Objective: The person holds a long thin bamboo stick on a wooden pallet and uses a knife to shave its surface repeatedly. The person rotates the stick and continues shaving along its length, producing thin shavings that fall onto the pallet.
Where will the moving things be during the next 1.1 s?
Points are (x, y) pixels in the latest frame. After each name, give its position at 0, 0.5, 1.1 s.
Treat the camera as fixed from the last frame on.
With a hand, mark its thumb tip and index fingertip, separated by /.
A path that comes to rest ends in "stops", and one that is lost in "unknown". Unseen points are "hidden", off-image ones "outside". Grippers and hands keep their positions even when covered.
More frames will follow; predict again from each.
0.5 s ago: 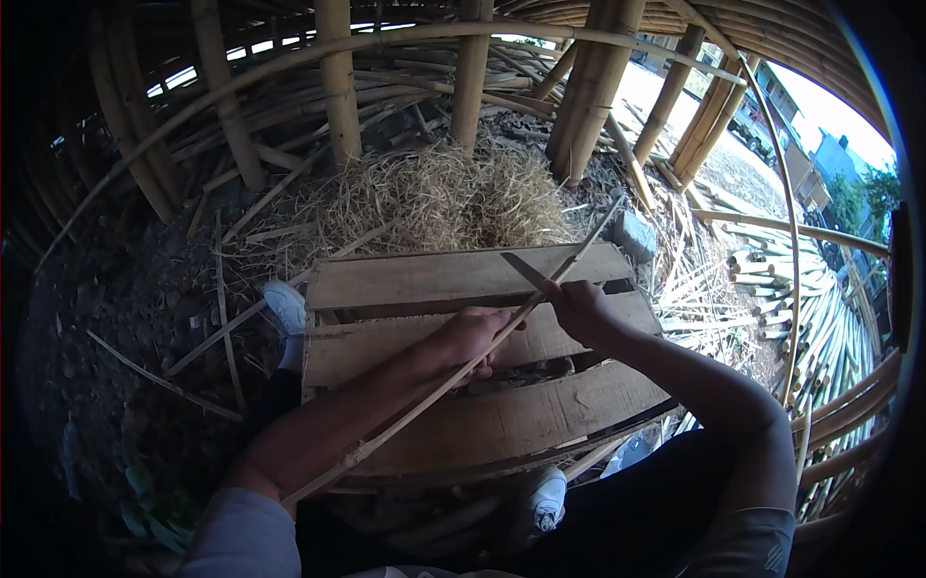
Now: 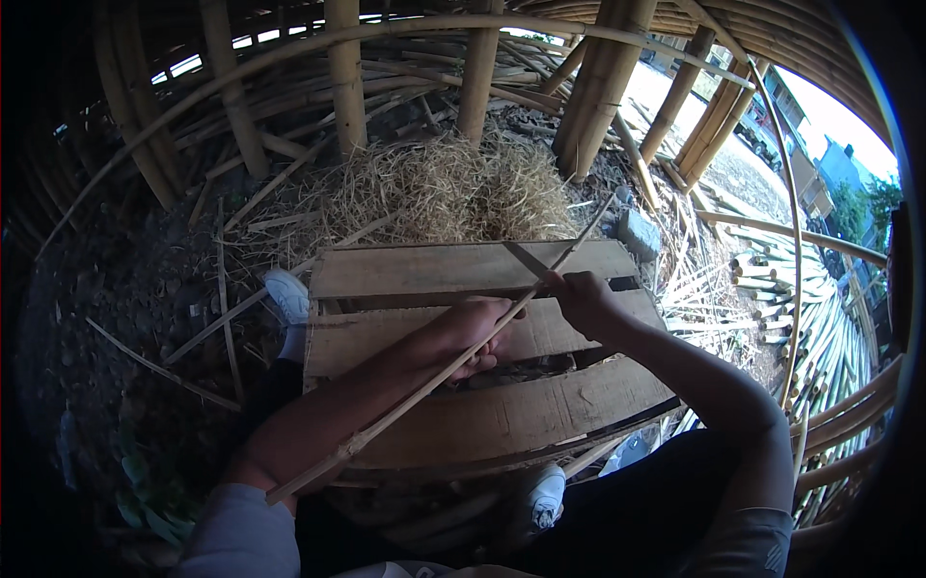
long thin bamboo stick: (466, 357) (468, 345) (529, 336)
knife with pink handle: (547, 276) (624, 265) (632, 296)
left hand: (506, 299)/(520, 321) (496, 293)/(511, 313) (552, 305)/(554, 333)
right hand: (547, 269)/(562, 302) (612, 275)/(614, 281) (671, 336)/(675, 324)

